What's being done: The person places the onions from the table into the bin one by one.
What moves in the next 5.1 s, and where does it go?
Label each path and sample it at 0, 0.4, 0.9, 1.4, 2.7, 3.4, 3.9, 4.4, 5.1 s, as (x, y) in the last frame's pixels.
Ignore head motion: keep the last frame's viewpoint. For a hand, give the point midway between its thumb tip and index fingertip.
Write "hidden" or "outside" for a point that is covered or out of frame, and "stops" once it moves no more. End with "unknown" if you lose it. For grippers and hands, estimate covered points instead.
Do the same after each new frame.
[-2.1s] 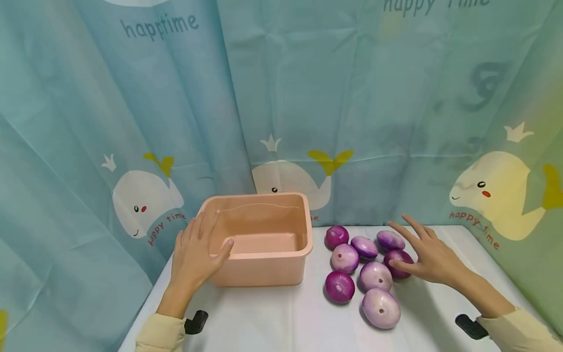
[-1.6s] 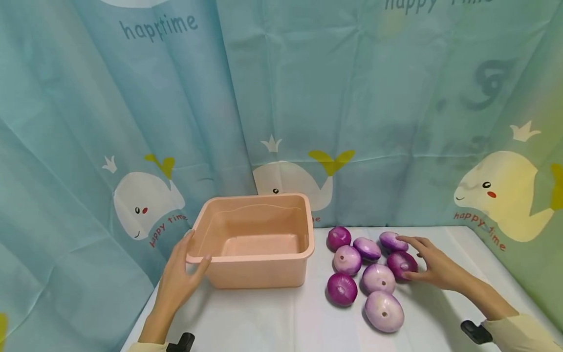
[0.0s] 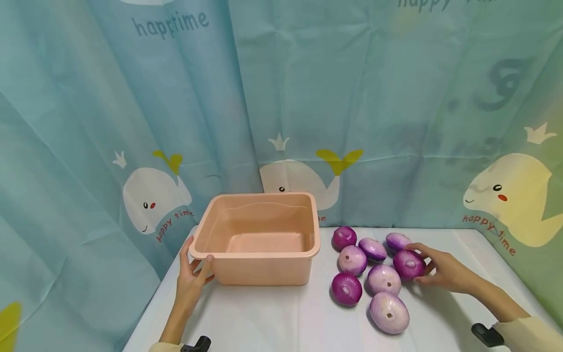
dark magenta onion: (409, 264) (408, 249) (401, 224) (389, 213) (280, 199) (261, 211) (266, 222) (238, 237) (238, 237)
right hand: (410, 266) (410, 251) (403, 227) (389, 214) (280, 199) (260, 213) (261, 218) (263, 211) (305, 208)

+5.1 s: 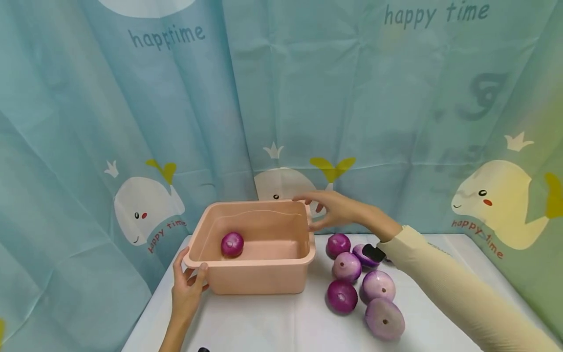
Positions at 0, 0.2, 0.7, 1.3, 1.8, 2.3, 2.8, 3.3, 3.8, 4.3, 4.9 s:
flat violet and white onion: (392, 250) (392, 250) (392, 250) (392, 250) (393, 250) (395, 251) (395, 252) (397, 241) (393, 212) (388, 194) (367, 194)
right hand: (300, 215) (319, 216) (358, 227) (387, 242) (391, 246) (394, 251) (394, 252) (395, 242) (390, 213) (385, 195) (363, 195)

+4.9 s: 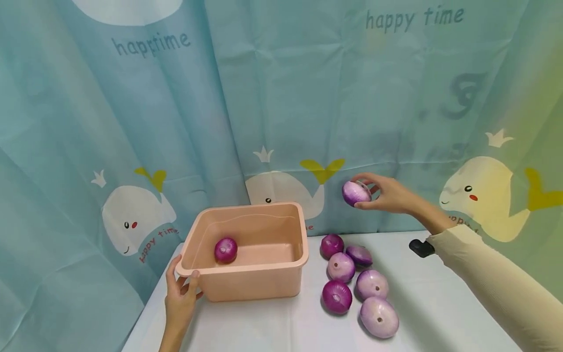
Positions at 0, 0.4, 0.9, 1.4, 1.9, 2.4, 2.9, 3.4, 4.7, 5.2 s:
flat violet and white onion: (356, 194) (312, 202) (262, 214) (249, 221) (250, 222) (282, 251) stops
right hand: (353, 195) (308, 204) (260, 216) (245, 224) (247, 224) (251, 218) (279, 213) (326, 219) (361, 254) (361, 254)

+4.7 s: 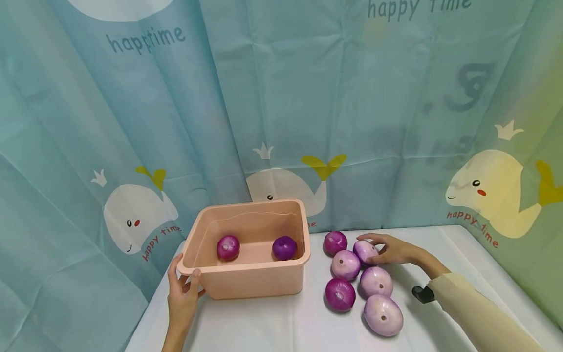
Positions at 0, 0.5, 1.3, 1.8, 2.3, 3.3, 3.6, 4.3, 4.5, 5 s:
pale purple onion: (366, 251) (366, 252) (368, 225) (361, 205) (356, 202) (268, 209) (253, 218) (249, 227) (249, 227) (250, 247)
right hand: (364, 251) (364, 252) (364, 225) (358, 205) (352, 202) (262, 211) (246, 221) (243, 234) (244, 233) (238, 226)

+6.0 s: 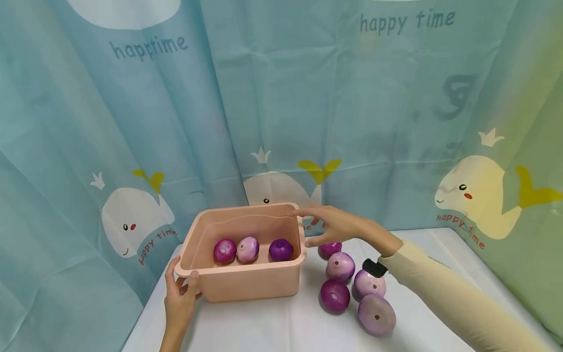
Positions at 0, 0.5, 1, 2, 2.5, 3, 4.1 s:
large pale lilac onion: (369, 285) (369, 285) (369, 285) (371, 282) (371, 275) (362, 233) (346, 200)
right hand: (297, 230) (337, 245) (359, 264) (369, 279) (368, 271) (360, 231) (345, 197)

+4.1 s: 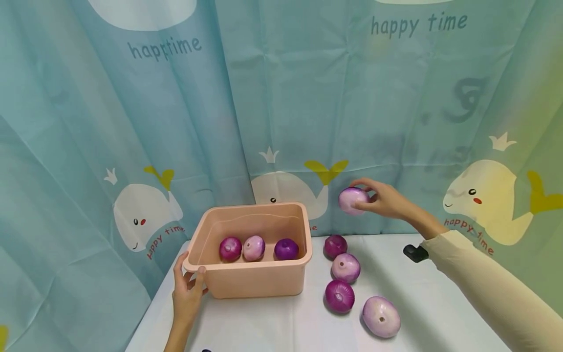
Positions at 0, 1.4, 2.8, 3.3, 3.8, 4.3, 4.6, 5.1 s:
large pale lilac onion: (354, 200) (259, 221) (267, 256) stops
right hand: (352, 198) (253, 221) (247, 224) (273, 221) (310, 225) (325, 232) (334, 246) (343, 263)

